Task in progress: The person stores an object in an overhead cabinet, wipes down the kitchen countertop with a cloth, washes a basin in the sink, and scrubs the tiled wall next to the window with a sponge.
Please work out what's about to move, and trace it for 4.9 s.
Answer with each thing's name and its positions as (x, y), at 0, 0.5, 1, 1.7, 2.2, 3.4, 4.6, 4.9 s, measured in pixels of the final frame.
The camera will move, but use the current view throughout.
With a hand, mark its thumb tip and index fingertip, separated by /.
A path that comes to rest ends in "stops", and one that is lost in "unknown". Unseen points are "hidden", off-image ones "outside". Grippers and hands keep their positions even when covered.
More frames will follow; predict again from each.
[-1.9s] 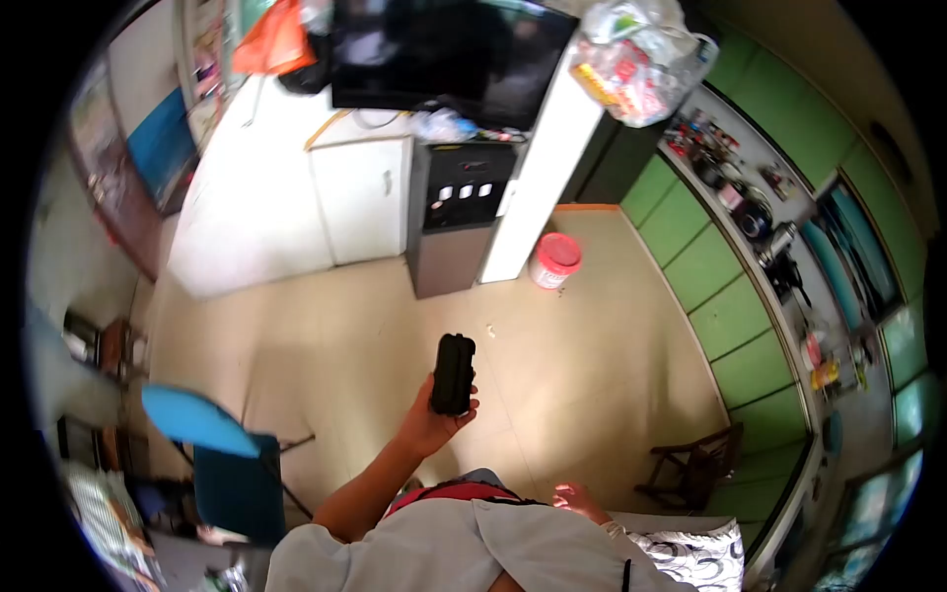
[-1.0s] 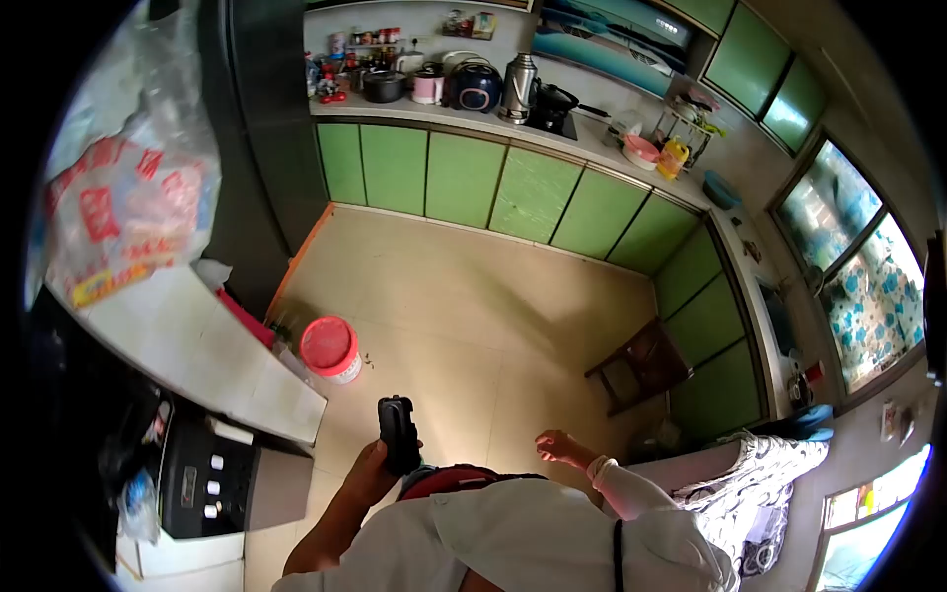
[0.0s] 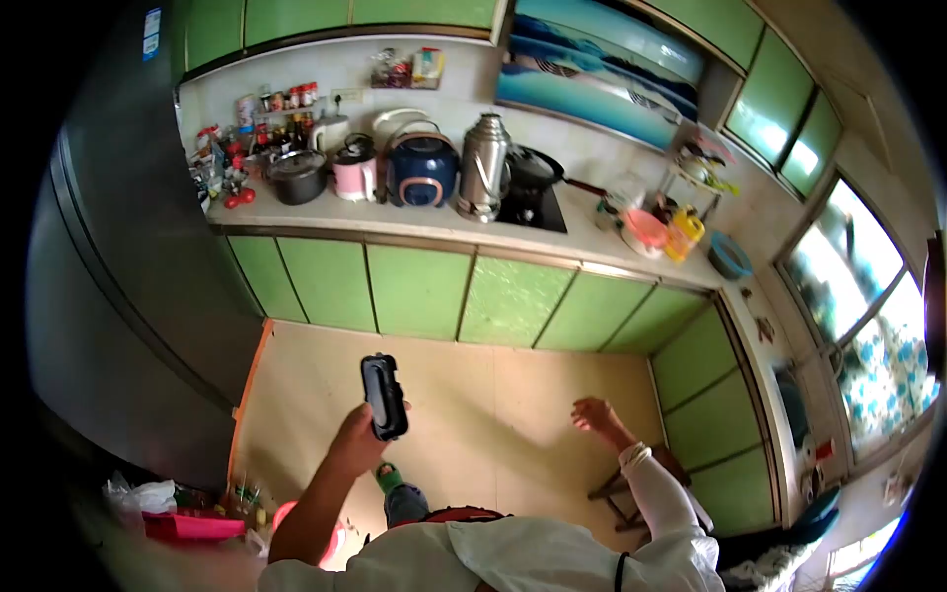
black plastic case: (383, 395) (271, 194) (286, 131) (308, 62) (374, 17) (475, 8) hidden hidden
green cabinet door: (423, 15) (423, 15) outside outside outside outside (521, 5) outside
left hand: (363, 406)/(391, 388) (258, 197)/(277, 197) (278, 131)/(287, 135) (302, 64)/(312, 64) (366, 15)/(377, 19) (475, 13)/(464, 13) (471, 19)/(467, 14) (436, 82)/(432, 79)
right hand: (578, 406)/(572, 405) (450, 125)/(448, 122) (410, 35)/(406, 26) (436, 30)/(430, 24) (512, 44)/(519, 38) (500, 51)/(508, 41) (492, 44)/(500, 36) (446, 17)/(440, 11)

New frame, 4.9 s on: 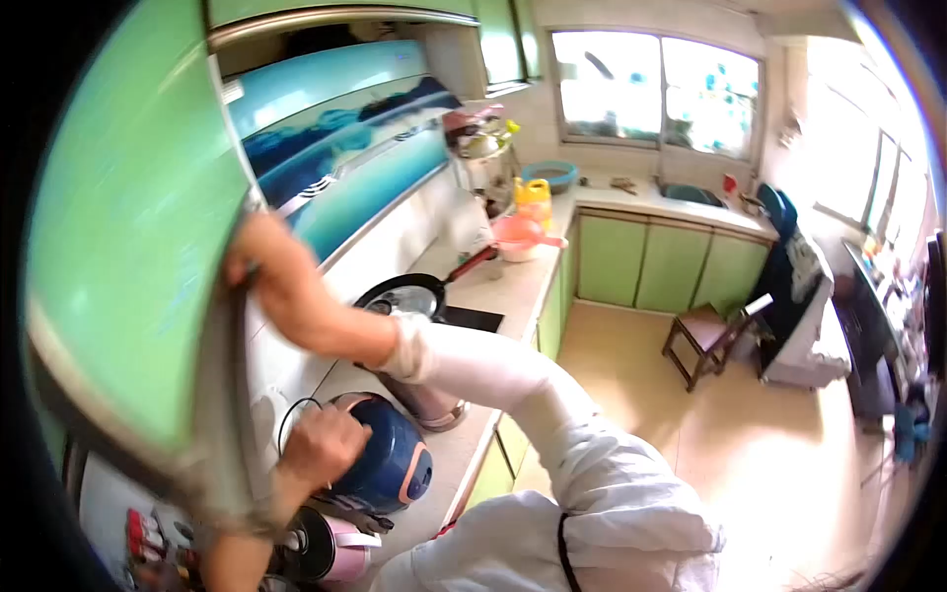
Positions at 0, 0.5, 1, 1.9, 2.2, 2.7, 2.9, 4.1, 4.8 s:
green cabinet door: (130, 259) (169, 204) hidden hidden hidden hidden hidden hidden hidden
small wooden chair: (709, 337) (709, 337) (709, 337) (709, 337) (709, 337) (736, 320) (743, 312) hidden hidden
left hand: (362, 404)/(348, 407) (531, 459)/(542, 432) (698, 353)/(688, 339) (700, 298)/(704, 301) (677, 291)/(678, 295) (696, 260)/(695, 265) (698, 262)/(699, 264) (628, 210)/(630, 213) (600, 196)/(600, 197)
right hand: (262, 272)/(242, 270) (346, 303)/(323, 286) (653, 299)/(647, 292) (742, 320)/(741, 319) (761, 334)/(760, 334) (753, 331)/(757, 337) (758, 325)/(761, 329) (689, 231)/(690, 224) (626, 182)/(624, 178)

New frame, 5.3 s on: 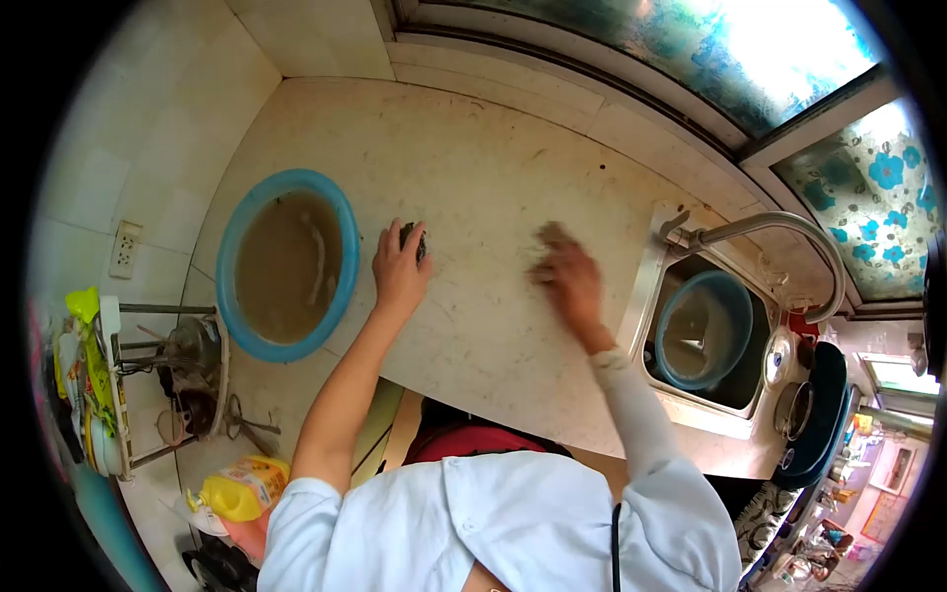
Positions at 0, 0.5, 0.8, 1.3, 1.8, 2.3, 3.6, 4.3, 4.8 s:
brownish rag: (553, 252) (460, 329) (374, 198) (453, 102) (541, 136) (375, 88) (365, 341) (618, 253) (640, 203)
steel wool scourer: (413, 240) (402, 314) (398, 328) (400, 325) (403, 322) (403, 324) (323, 375) (261, 383) (317, 415)
left hand: (422, 256)/(421, 232) (413, 317)/(391, 278) (406, 332)/(386, 297) (410, 324)/(396, 292) (409, 324)/(397, 292) (410, 321)/(398, 288) (298, 342)/(315, 345) (243, 351)/(256, 356) (301, 387)/(321, 390)
right hand: (552, 281)/(550, 265) (419, 362)/(398, 347) (375, 231)/(359, 206) (454, 113)/(460, 102) (540, 146)/(539, 122) (382, 96)/(381, 83) (363, 363)/(354, 345) (611, 250)/(613, 240) (621, 211)/(630, 196)

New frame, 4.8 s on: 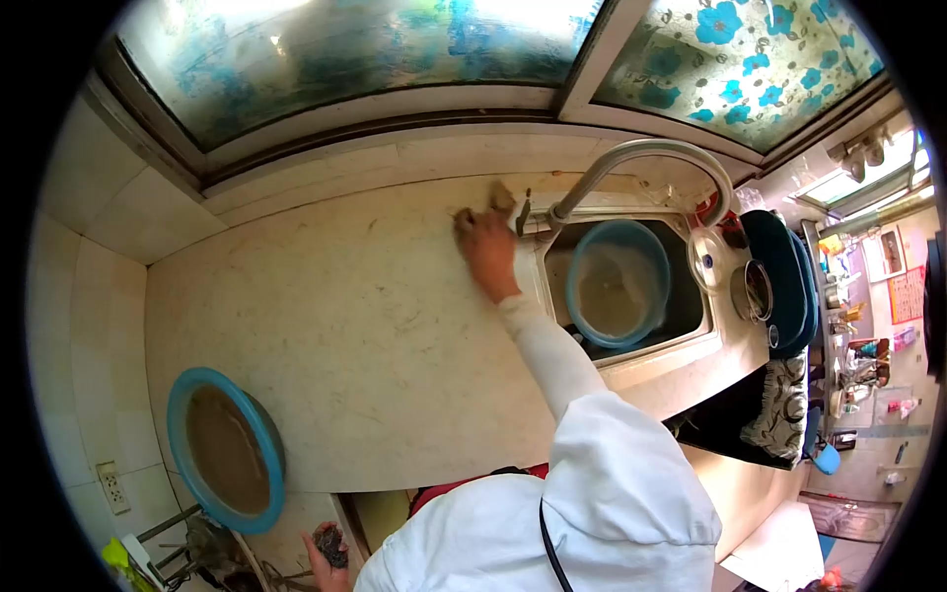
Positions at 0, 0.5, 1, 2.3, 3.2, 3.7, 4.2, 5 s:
brownish rag: (482, 218) (515, 333) (569, 391) (724, 348) stops
steel wool scourer: (331, 546) (341, 512) (398, 478) hidden (593, 300) (604, 303) (622, 296) (619, 311)
translucent blue basin: (618, 284) (618, 284) (618, 284) (614, 281) (621, 282) (648, 275) (691, 257) (692, 272)
left hand: (303, 532)/(320, 527) (318, 489)/(341, 491) (399, 452)/(417, 461) (576, 291)/(557, 266) (601, 301)/(594, 291) (627, 310)/(615, 302) (640, 298)/(629, 283) (645, 312)/(636, 306)
right hand: (467, 237)/(469, 217) (496, 345)/(498, 330) (559, 424)/(564, 398) (649, 288)/(651, 287) (668, 310)/(662, 307) (688, 311)/(683, 304) (725, 299)/(722, 287) (727, 313)/(727, 297)

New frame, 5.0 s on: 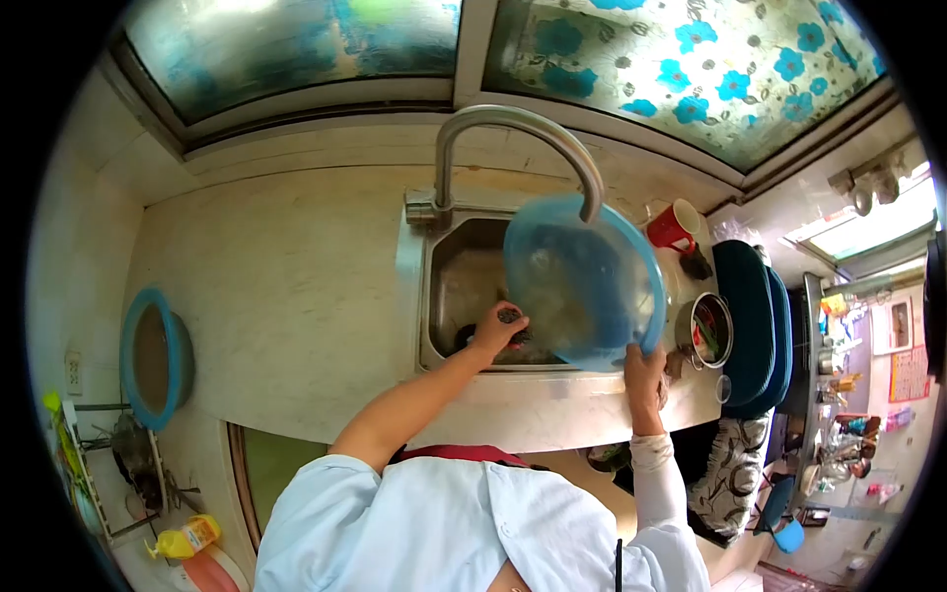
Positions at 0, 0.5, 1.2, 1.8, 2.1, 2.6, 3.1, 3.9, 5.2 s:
translucent blue basin: (583, 281) (565, 285) (509, 290) (512, 299) stops
clear stemmed glass: (602, 179) (602, 179) (602, 179) (596, 178) (599, 199) (381, 310) (176, 337) hidden hidden
clear stemmed glass: (640, 216) (640, 216) (640, 216) (628, 202) (638, 221) (525, 310) (239, 278) hidden hidden
left hand: (528, 321)/(521, 314) (528, 313)/(517, 301) (526, 284)/(524, 279) (594, 189)/(599, 198) (568, 219)/(564, 238) (386, 333)/(388, 352) (201, 352)/(214, 368) (183, 277)/(188, 276) (598, 320)/(600, 309)
right hand: (634, 341)/(640, 323) (606, 346)/(609, 328) (562, 323)/(570, 321) (638, 202)/(633, 208) (642, 234)/(636, 244) (544, 331)/(545, 342) (249, 293)/(255, 301) (294, 306)/(292, 302) (667, 256)/(666, 253)

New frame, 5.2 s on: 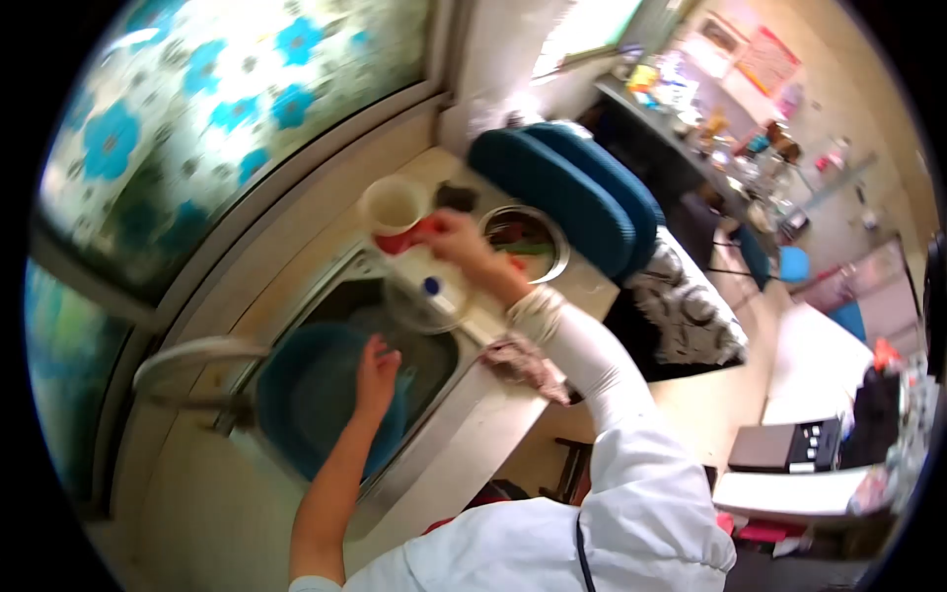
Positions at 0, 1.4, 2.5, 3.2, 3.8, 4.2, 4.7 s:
red mug: (397, 213) (264, 572) outside stops
glass lid with blue knob: (429, 289) outside outside outside hidden hidden hidden
left hand: (401, 367)/(398, 353) outside outside unknown
right hand: (410, 246)/(410, 242) (281, 579)/(285, 576) outside/(234, 586) outside/(273, 590) (316, 584)/(310, 577) (362, 480)/(355, 465) (357, 457)/(348, 441)

